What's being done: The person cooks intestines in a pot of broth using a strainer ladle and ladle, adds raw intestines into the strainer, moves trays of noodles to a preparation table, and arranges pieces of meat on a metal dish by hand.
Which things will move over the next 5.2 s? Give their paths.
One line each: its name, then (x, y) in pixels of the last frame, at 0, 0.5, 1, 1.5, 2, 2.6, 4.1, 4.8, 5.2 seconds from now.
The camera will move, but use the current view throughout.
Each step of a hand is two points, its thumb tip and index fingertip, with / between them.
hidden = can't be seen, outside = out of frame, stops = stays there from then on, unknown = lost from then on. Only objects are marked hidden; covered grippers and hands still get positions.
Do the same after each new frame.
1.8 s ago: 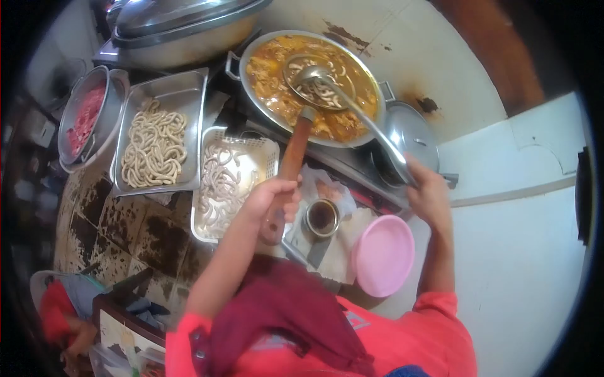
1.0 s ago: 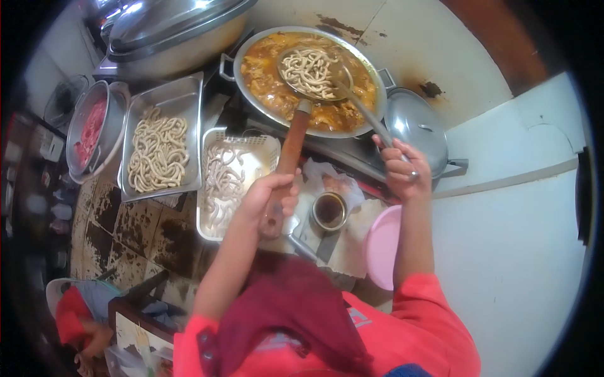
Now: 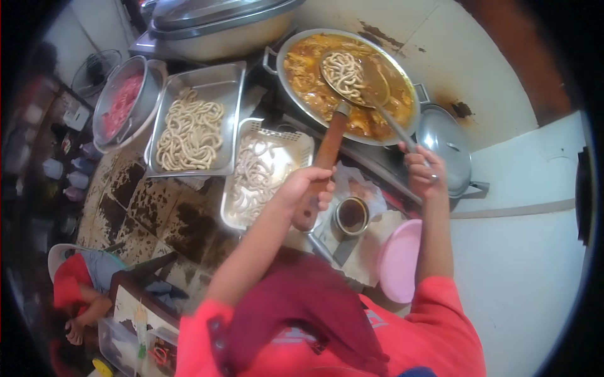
long steel ladle: (394, 124) (420, 110) (389, 120) (411, 114) (398, 132) (414, 122) (411, 119) (398, 116) (391, 127)
right hand: (420, 146)/(404, 145) (438, 170)/(432, 165) (411, 195)/(411, 171) (439, 194)/(441, 170) (418, 159)/(407, 156) (420, 187)/(414, 176) (425, 167)/(417, 160) (411, 186)/(414, 163) (410, 162)/(395, 155)

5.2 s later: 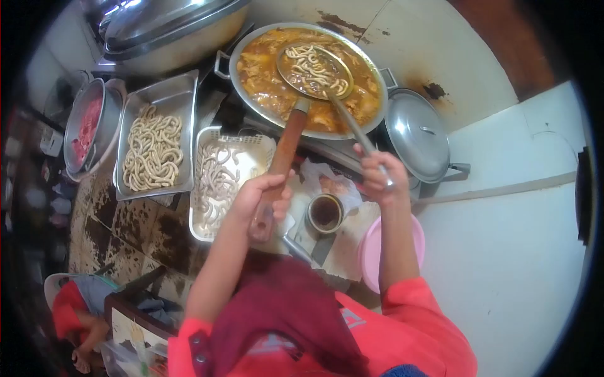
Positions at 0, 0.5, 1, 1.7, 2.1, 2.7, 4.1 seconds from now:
wire strainer with wooden handle: (301, 107) (300, 108) (299, 108) (304, 107) (298, 110) (272, 113) (272, 113)
long steel ladle: (349, 121) (377, 106) (356, 102) (359, 99) (362, 98) (340, 116) (340, 116)
left hand: (279, 176)/(293, 173) (276, 176)/(290, 174) (275, 177)/(290, 175) (276, 178)/(292, 176) (272, 177)/(290, 177) (179, 267)/(186, 261) (103, 247)/(106, 248)
right hand: (374, 157)/(357, 150) (391, 160)/(384, 149) (403, 164)/(394, 139) (385, 172)/(384, 155) (381, 161)/(386, 140) (355, 156)/(359, 135) (37, 199)/(38, 196)

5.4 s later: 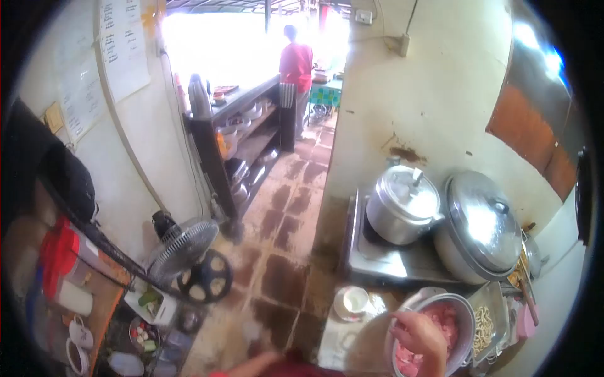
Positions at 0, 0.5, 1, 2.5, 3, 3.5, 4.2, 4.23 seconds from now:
left hand: (272, 364)/(274, 359) (243, 333)/(250, 333) (232, 298)/(233, 302) (229, 267)/(228, 269) (268, 309)/(273, 309) outside outside outside
right hand: (395, 332)/(395, 318) (339, 294)/(348, 284) (417, 176)/(428, 171) (280, 233)/(284, 240) outside outside outside outside

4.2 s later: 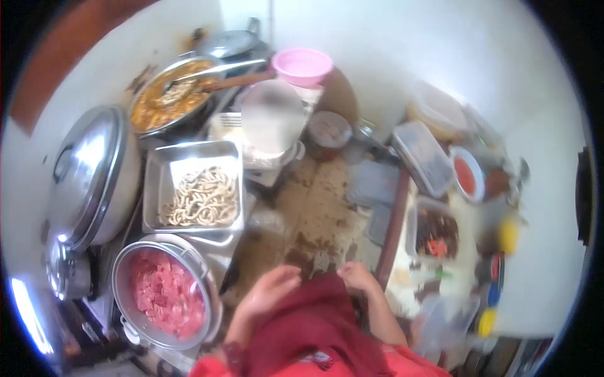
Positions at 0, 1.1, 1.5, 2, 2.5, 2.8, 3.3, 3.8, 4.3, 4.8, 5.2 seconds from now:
wire strainer with wooden handle: (210, 86) (204, 71) (209, 68) (212, 60) (211, 67) (210, 66) (209, 66) (210, 63) (210, 63) (211, 61) (210, 33)
long steel ladle: (212, 70) (205, 66) (211, 58) (218, 39) (210, 41) (218, 50) (221, 50) (220, 62) (216, 51) (224, 60) (224, 60)
left hand: (294, 284)/(297, 273) (237, 72)/(242, 70) (247, 71)/(247, 70) (243, 60)/(242, 59) (246, 73)/(244, 71) (245, 72)/(243, 71) (245, 71)/(243, 72) (244, 70)/(242, 71) (252, 76)/(246, 77) (257, 76)/(251, 78) (259, 45)/(255, 48)
right hand: (338, 272)/(342, 273) (245, 63)/(242, 60) (243, 51)/(245, 52) (243, 29)/(245, 34) (240, 41)/(242, 41) (253, 52)/(253, 51) (257, 55)/(255, 54) (256, 62)/(258, 64) (246, 53)/(243, 50) (243, 59)/(236, 55) (225, 48)/(226, 54)

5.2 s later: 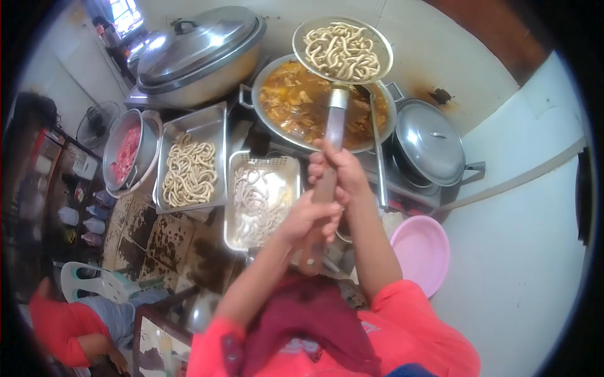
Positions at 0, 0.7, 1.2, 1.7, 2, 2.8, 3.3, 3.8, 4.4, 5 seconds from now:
wire strainer with wooden handle: (338, 102) (317, 135) (297, 145) (227, 156) (223, 154) (336, 135) stops
white plastic basket: (262, 201) (262, 201) (262, 201) (262, 201) (262, 201) (264, 203) (272, 224) (243, 201) (368, 61) (342, 40)
left hand: (336, 203)/(341, 196) (173, 242)/(180, 238) (164, 211)/(166, 210) (162, 210)/(164, 210) (162, 211)/(164, 209) (237, 239)/(239, 224) (227, 267)/(232, 245) (123, 233)/(154, 212) (258, 262)/(261, 249) (315, 225)/(325, 225)
right hand: (325, 142)/(320, 149) (302, 177)/(299, 177) (271, 200)/(272, 197) (217, 237)/(224, 231) (219, 238)/(227, 223) (337, 167)/(322, 168) (297, 248)/(300, 227) (275, 254)/(279, 236) (375, 69)/(405, 56) (360, 72)/(376, 43)

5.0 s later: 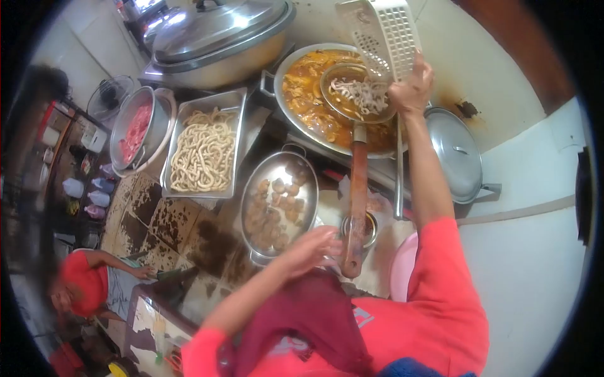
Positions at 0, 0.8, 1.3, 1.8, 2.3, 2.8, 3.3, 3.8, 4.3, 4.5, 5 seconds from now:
wire strainer with wooden handle: (360, 134) (360, 134) (360, 134) (360, 134) (360, 134) (360, 134) (360, 134) (360, 134) (350, 130) (347, 130) (342, 128)
long steel ladle: (399, 160) (399, 160) (399, 160) (399, 160) (399, 160) (399, 160) (399, 160) (396, 144) (405, 128) (398, 128) (384, 149)
white plastic basket: (379, 38) (430, 53) outside (170, 261) (133, 307) outside (121, 349) stops
left hand: (329, 233)/(338, 232) (277, 259)/(281, 249) (205, 312)/(206, 306) (148, 332)/(160, 309) (183, 323)/(178, 316) (156, 367)/(157, 367) (126, 335)/(120, 335) (298, 231)/(321, 238) (344, 214)/(351, 206) (338, 211)/(345, 205) (321, 212)/(328, 206)
right hand: (395, 75)/(417, 48) (403, 69)/(414, 53) (423, 25)/(402, 20) (191, 260)/(193, 254) (216, 275)/(221, 266) (263, 281)/(266, 274) (232, 314)/(234, 305) (391, 177)/(393, 186) (406, 192)/(409, 188) (399, 189)/(401, 188) (405, 175)/(388, 180)

